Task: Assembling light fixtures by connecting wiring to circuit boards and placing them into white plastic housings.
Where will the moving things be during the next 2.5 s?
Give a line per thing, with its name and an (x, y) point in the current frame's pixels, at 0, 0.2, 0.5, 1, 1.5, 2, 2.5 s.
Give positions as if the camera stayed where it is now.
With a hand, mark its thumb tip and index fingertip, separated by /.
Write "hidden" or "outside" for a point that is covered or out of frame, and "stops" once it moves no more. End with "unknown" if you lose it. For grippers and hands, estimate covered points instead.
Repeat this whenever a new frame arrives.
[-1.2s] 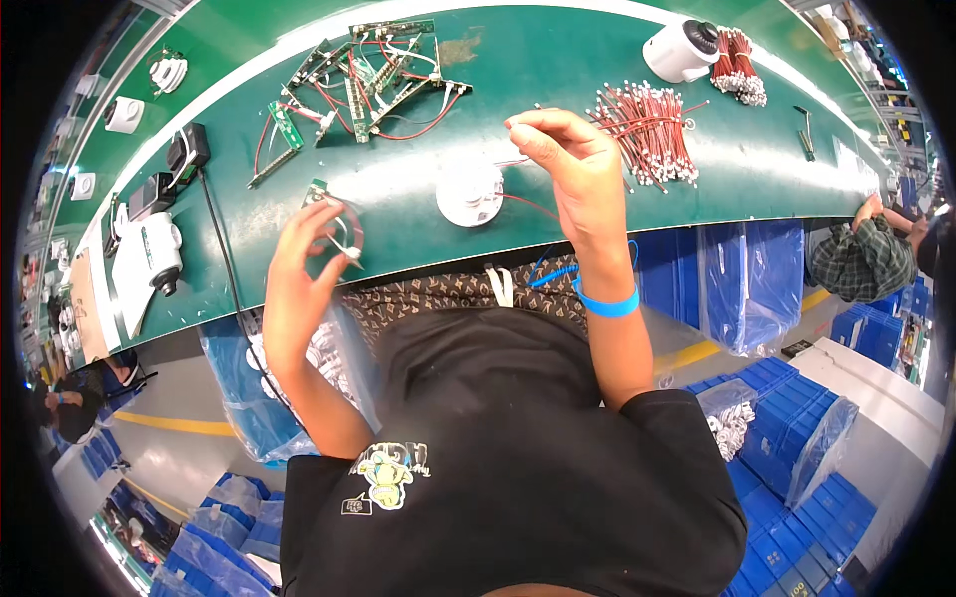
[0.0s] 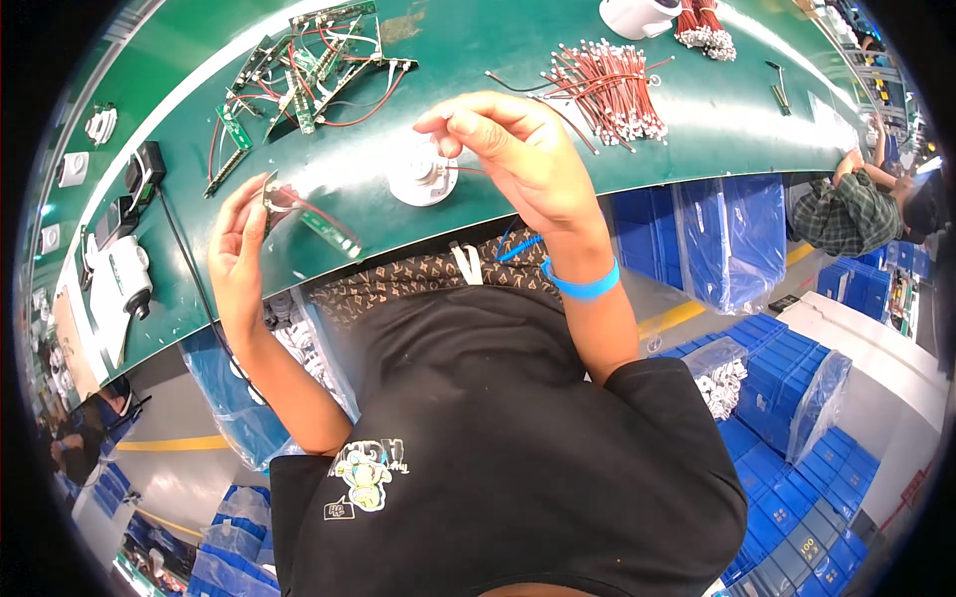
green circuit board pair joined by wires: (293, 209) (303, 197) (307, 201) (361, 218) (367, 223) (376, 242) (387, 256)
red and black wire with white connector: (466, 161) (451, 163) (451, 164) (373, 187) (383, 196) (388, 215) (392, 234)
left hand: (258, 205)/(265, 181) (277, 206)/(280, 173) (277, 210)/(289, 177) (342, 208)/(355, 172) (353, 215)/(365, 179) (369, 230)/(369, 194) (373, 252)/(372, 218)
right hand: (451, 125)/(426, 124) (470, 115)/(424, 121) (456, 128)/(429, 129) (391, 189)/(388, 174) (401, 191)/(402, 180) (403, 225)/(401, 202) (409, 234)/(409, 222)

